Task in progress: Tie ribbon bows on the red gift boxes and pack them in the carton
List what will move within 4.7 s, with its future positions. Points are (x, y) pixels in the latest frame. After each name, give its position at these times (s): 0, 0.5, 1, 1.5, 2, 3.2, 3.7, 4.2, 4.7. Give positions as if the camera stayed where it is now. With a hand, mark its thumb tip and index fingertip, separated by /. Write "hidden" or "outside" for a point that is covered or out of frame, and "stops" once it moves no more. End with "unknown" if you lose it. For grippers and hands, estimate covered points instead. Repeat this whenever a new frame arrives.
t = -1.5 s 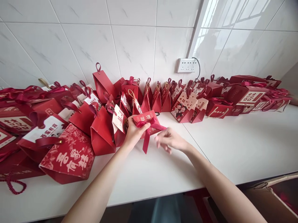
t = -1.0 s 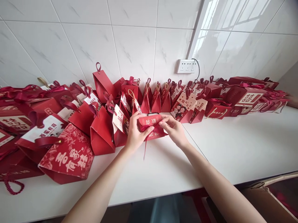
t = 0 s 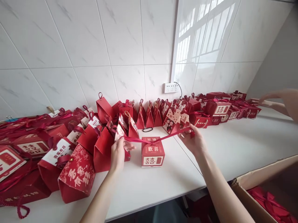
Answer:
red gift box with satin ribbon: (153, 152) (151, 165) (137, 185) (136, 185) (140, 194) (139, 193) (138, 204) stops
left hand: (124, 136)/(128, 142) (130, 118)/(138, 115) (115, 144)/(110, 154) (130, 178)/(124, 175) (124, 204)/(117, 205) (122, 191)/(113, 200) (128, 190)/(127, 188) (123, 194)/(126, 191) (124, 188)/(126, 191)
right hand: (188, 122)/(190, 129) (171, 107)/(156, 115) (183, 127)/(190, 144) (148, 181)/(153, 173) (153, 176)/(161, 178) (158, 184)/(165, 185) (135, 178)/(137, 183) (138, 175)/(138, 169) (137, 174)/(133, 173)

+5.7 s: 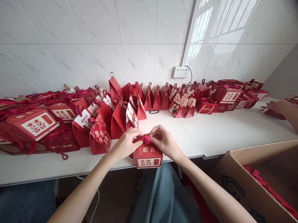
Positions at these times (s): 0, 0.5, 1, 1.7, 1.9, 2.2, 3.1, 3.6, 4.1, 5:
red gift box with satin ribbon: (149, 154) (148, 154) (148, 154) (149, 152) (149, 153) (150, 153) (155, 155) stops
left hand: (144, 139)/(144, 140) (148, 137)/(149, 145) (146, 137)/(148, 146) (139, 144)/(137, 148) (138, 146)/(137, 150) (137, 146)/(137, 151) (141, 148)/(150, 144) (141, 150)/(151, 145) (143, 150)/(155, 142) (144, 149)/(141, 155)
right hand: (147, 137)/(152, 135) (150, 136)/(149, 137) (151, 146)/(152, 144) (161, 146)/(156, 147) (165, 149)/(158, 149) (170, 149)/(160, 150) (147, 132)/(148, 135) (166, 146)/(169, 154) (159, 129)/(162, 130) (170, 148)/(161, 146)

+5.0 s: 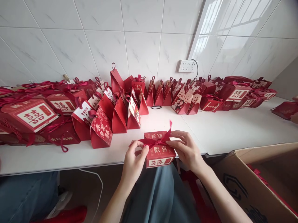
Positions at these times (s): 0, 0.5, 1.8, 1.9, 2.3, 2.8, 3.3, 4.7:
left hand: (147, 145)/(143, 151) (145, 145)/(144, 151) (141, 146)/(139, 145) (143, 147)/(141, 145) (154, 153)/(153, 145) (153, 152)/(158, 154) (154, 146)/(159, 144) (158, 149)/(161, 146)
right hand: (174, 145)/(165, 143) (178, 144)/(168, 143) (167, 154)/(172, 136) (163, 157)/(167, 138) (156, 154)/(157, 142) (173, 147)/(167, 139) (177, 144)/(172, 140) (171, 134)/(172, 146)

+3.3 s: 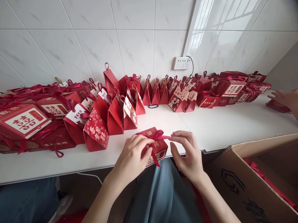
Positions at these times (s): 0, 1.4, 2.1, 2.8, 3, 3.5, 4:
left hand: (150, 147)/(155, 144) (154, 149)/(157, 146) (151, 150)/(144, 132) (151, 151)/(140, 136) (151, 153)/(138, 138) (150, 152)/(137, 138) (148, 152)/(138, 138)
right hand: (173, 143)/(167, 139) (167, 133)/(168, 145) (160, 130)/(164, 139) (161, 130)/(163, 139) (161, 130)/(163, 139) (160, 130)/(160, 137) (160, 130)/(161, 137)

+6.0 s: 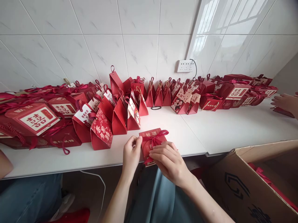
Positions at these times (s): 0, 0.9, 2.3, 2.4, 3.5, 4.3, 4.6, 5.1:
red gift box with satin ribbon: (153, 145) (158, 148) (159, 149) (158, 148) (156, 147) (157, 147) stops
left hand: (142, 137)/(138, 147) (158, 137)/(156, 139) (157, 138)/(155, 141) (157, 138)/(155, 141) (145, 133)/(142, 143) (142, 132)/(142, 143) (152, 145)/(142, 155) (149, 153)/(145, 162)
right hand: (155, 158)/(149, 157) (178, 144)/(180, 157) (176, 154)/(185, 169) (176, 155)/(185, 171) (167, 133)/(172, 143) (175, 127)/(173, 135) (170, 145)/(164, 128) (161, 156)/(166, 125)

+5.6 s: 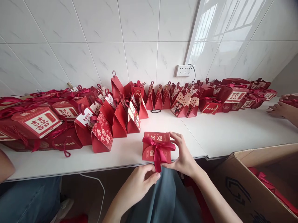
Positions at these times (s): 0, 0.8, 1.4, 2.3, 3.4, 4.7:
red gift box with satin ribbon: (157, 148) (165, 146) (167, 147) (170, 152) (179, 153) (228, 142)
left hand: (159, 173)/(157, 183) (152, 150)/(149, 156) (178, 165)/(181, 171) (182, 174)/(188, 180) (167, 170)/(169, 181) (186, 156)/(183, 161)
right hand: (160, 162)/(168, 132) (167, 161)/(185, 135) (169, 164)/(192, 139) (172, 172)/(200, 143) (177, 173)/(211, 142) (265, 141)/(238, 135)

